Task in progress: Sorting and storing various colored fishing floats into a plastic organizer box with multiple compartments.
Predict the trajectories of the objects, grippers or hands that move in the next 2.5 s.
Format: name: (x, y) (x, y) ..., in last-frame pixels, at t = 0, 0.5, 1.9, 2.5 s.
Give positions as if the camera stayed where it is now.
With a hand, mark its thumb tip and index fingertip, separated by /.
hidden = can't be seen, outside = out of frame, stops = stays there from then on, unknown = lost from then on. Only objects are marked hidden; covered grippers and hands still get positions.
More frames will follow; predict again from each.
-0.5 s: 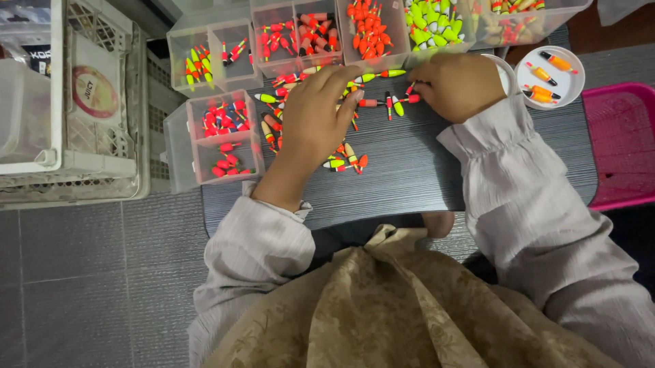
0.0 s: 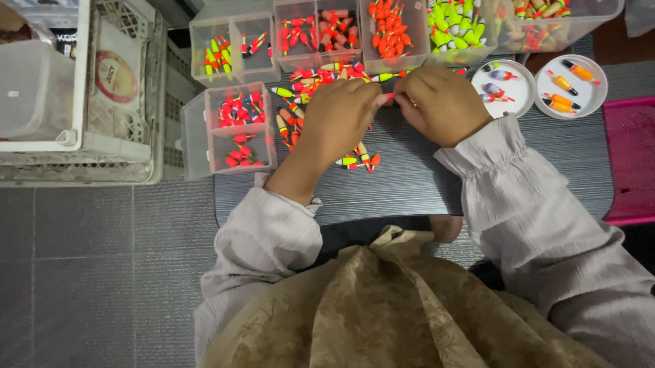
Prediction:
left hand: (383, 97)/(367, 108) (384, 98)/(377, 102) (383, 96)/(385, 91) (376, 95)/(381, 85)

